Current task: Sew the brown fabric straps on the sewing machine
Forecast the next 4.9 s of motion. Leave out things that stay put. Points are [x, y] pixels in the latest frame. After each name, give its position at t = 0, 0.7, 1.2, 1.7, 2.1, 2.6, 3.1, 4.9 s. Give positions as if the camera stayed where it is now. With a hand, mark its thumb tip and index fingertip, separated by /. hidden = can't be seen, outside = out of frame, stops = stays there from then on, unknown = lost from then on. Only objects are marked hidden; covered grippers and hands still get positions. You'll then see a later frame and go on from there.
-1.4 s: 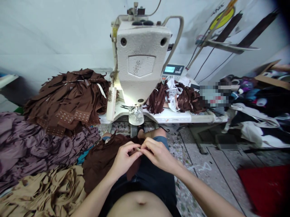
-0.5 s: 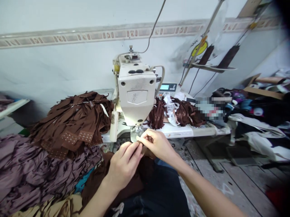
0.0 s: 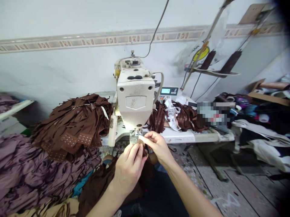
brown fabric garment: [113, 180] [114, 181] [121, 178] [111, 182] [111, 188] [116, 187] [116, 186] hidden
left hand: [143, 156]/[144, 146] [146, 150]/[144, 139] [124, 154]/[126, 157] [126, 159]/[123, 155] [139, 177]/[139, 167] [138, 168]/[139, 174] [138, 157]/[144, 146] unknown
right hand: [141, 137]/[145, 139] [148, 147]/[143, 152] [157, 146]/[154, 154] [127, 183]/[120, 175] [140, 165]/[139, 170] [147, 160]/[145, 168] [139, 140]/[142, 142] [194, 108]/[195, 106]

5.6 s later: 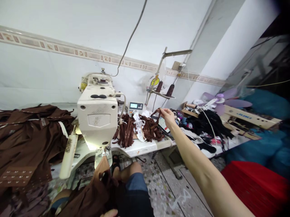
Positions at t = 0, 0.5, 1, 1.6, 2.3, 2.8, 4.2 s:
brown fabric garment: [93, 194] outside outside outside outside outside outside
narrow brown fabric strap: [155, 113] [124, 211] [121, 191] outside [108, 171] [109, 170] [105, 176]
left hand: [125, 203]/[127, 193] outside/[130, 188] [117, 216]/outside [106, 178]/[107, 166] [101, 178]/[109, 166] [102, 174]/[110, 160] [104, 189]/[104, 182]
right hand: [157, 108]/[158, 112] [130, 212]/outside [119, 174]/[122, 178] [107, 211]/outside [106, 158]/[112, 160] [112, 174]/[113, 183] [115, 174]/[117, 169]

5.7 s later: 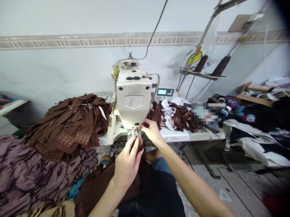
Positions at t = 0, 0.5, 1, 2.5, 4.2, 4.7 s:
brown fabric garment: [111, 181] [120, 177] [113, 184] [111, 180] [131, 161] [131, 161]
narrow brown fabric strap: [141, 131] [146, 136] [152, 154] hidden hidden hidden
left hand: [138, 150]/[140, 139] [118, 171]/[121, 169] [106, 161]/[108, 157] [138, 152]/[141, 139] unknown
right hand: [138, 125]/[138, 125] [146, 149]/[151, 149] [151, 158]/[157, 157] [143, 137]/[142, 142] [161, 180]/[158, 179] [162, 164]/[164, 167]

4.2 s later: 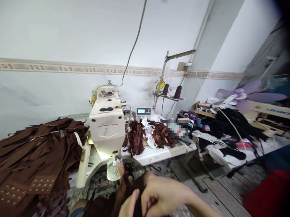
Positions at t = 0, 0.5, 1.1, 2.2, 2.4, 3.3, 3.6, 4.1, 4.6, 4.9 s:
brown fabric garment: [111, 202] [111, 202] outside outside outside outside outside outside outside outside
narrow brown fabric strap: hidden [148, 211] outside [120, 183] [122, 178] [122, 186] [118, 180] [125, 177] [123, 178] [120, 165]
right hand: outside [146, 197]/[149, 199] outside [115, 167]/[121, 168] [123, 175]/[122, 184] [127, 175]/[128, 184] [130, 177]/[131, 186] [120, 188]/[128, 181] [122, 167]/[125, 168] [121, 156]/[122, 157]

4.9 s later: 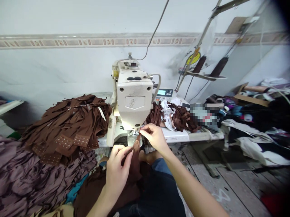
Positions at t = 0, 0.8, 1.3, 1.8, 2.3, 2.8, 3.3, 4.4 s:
brown fabric garment: [113, 184] [110, 183] [117, 183] [115, 183] [106, 189] [109, 185] [112, 183] [114, 187]
narrow brown fabric strap: [139, 137] [140, 131] [145, 133] [150, 158] hidden hidden hidden hidden
left hand: [130, 153]/[134, 149] [139, 152]/[141, 138] [116, 162]/[118, 161] [111, 152]/[113, 145] [145, 182]/[147, 180] [144, 179]/[145, 179] [139, 157]/[142, 148] [139, 156]/[143, 147]
right hand: [140, 130]/[140, 132] [138, 125]/[137, 124] [146, 130]/[148, 136] [152, 159]/[158, 163] [143, 165]/[143, 171] [144, 157]/[143, 159] [138, 138]/[138, 141] [139, 135]/[140, 140]

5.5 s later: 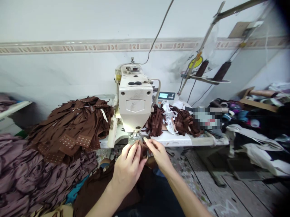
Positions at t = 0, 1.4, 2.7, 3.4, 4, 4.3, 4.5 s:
brown fabric garment: [111, 186] [116, 180] [121, 188] [121, 187] [113, 190] [112, 191] [111, 191]
left hand: [143, 157]/[142, 146] [125, 183]/[127, 182] [122, 183]/[127, 180] [115, 178]/[119, 178] [146, 181]/[146, 183] [144, 180]/[147, 185] [142, 180]/[145, 187]
right hand: [145, 140]/[145, 147] [143, 159]/[147, 163] [148, 202]/[149, 192] [152, 179]/[155, 179] [144, 175]/[146, 176] [141, 170]/[145, 176] [142, 169]/[144, 175]

